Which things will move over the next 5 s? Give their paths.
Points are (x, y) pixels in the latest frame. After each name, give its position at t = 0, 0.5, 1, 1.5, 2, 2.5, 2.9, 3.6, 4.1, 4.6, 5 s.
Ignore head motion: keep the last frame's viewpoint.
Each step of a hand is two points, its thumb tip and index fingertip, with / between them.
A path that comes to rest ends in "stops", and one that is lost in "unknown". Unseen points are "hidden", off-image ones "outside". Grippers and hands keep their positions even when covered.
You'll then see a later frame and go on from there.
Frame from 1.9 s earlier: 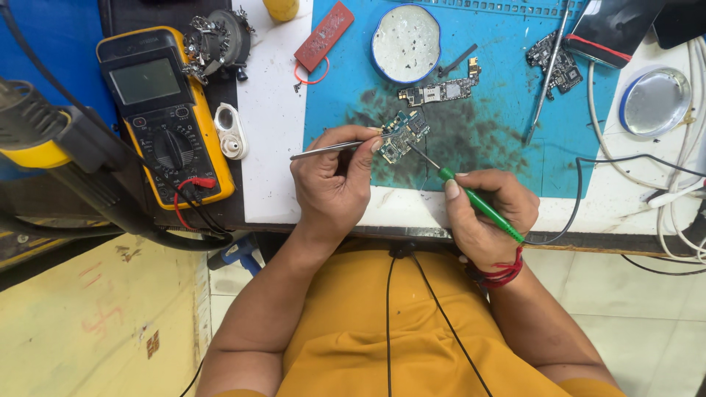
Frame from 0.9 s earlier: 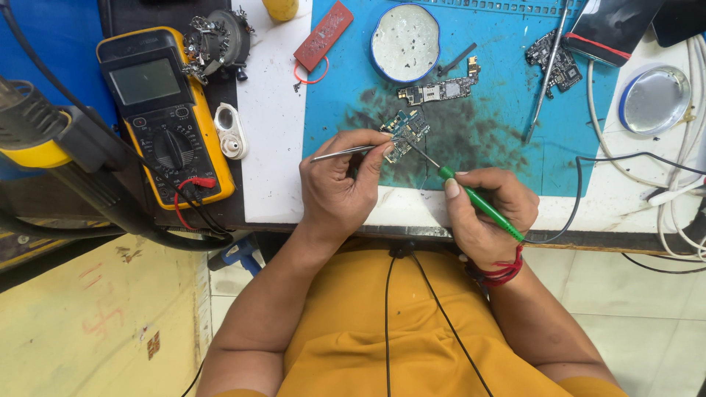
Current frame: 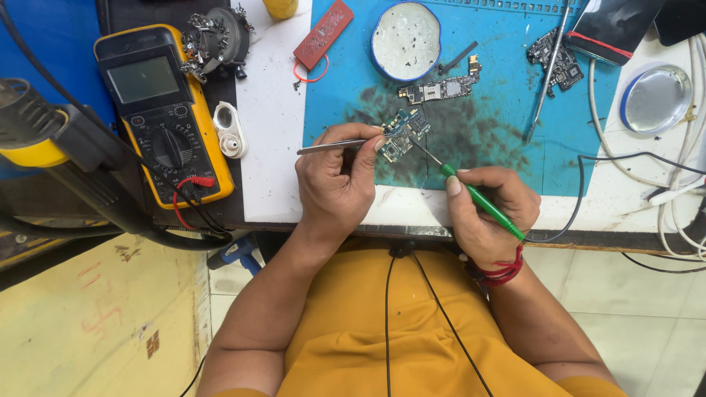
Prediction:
green soldering iron: (472, 193) (472, 194) (470, 194) (472, 194) (471, 196) (455, 153) (449, 147) (484, 189) (481, 191) stops
right hand: (457, 178)/(466, 174) (456, 180)/(466, 175) (453, 180)/(463, 176) (456, 179)/(466, 174) (455, 181)/(463, 178) (444, 161)/(436, 135) (426, 154)/(429, 127) (469, 177)/(481, 167) (464, 176)/(476, 173) (459, 176)/(471, 175) (460, 176)/(471, 174)

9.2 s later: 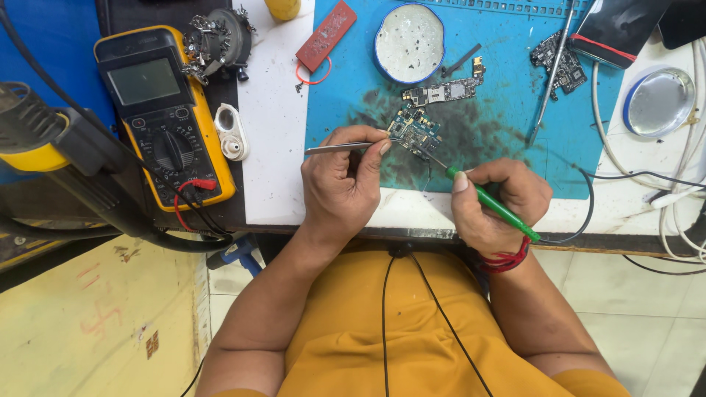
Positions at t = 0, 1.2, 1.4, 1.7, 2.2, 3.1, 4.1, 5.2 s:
green soldering iron: (480, 195) (473, 195) (474, 195) (474, 194) (478, 195) (477, 196) (476, 197) (472, 173)
right hand: (462, 171)/(473, 177) (455, 175)/(467, 182) (455, 173)/(467, 180) (456, 173)/(467, 178) (460, 171)/(471, 176) (460, 174)/(473, 181) (458, 176)/(470, 182) (437, 159)/(450, 135)

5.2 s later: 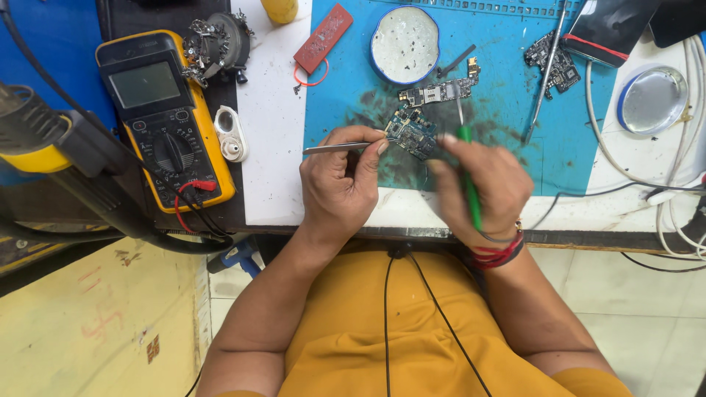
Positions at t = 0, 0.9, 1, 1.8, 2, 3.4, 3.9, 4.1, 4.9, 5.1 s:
green soldering iron: (469, 171) (462, 154) (457, 152) (458, 153) (446, 156) (482, 185) stops
small blue-green circuit board: (413, 133) (409, 140) (409, 140) (419, 152) (414, 149) stops
right hand: (434, 158)/(447, 134) (433, 152)/(441, 125) (412, 170)/(443, 130) (409, 173)/(440, 130) (413, 174)/(426, 131) (461, 166)/(471, 165) stops

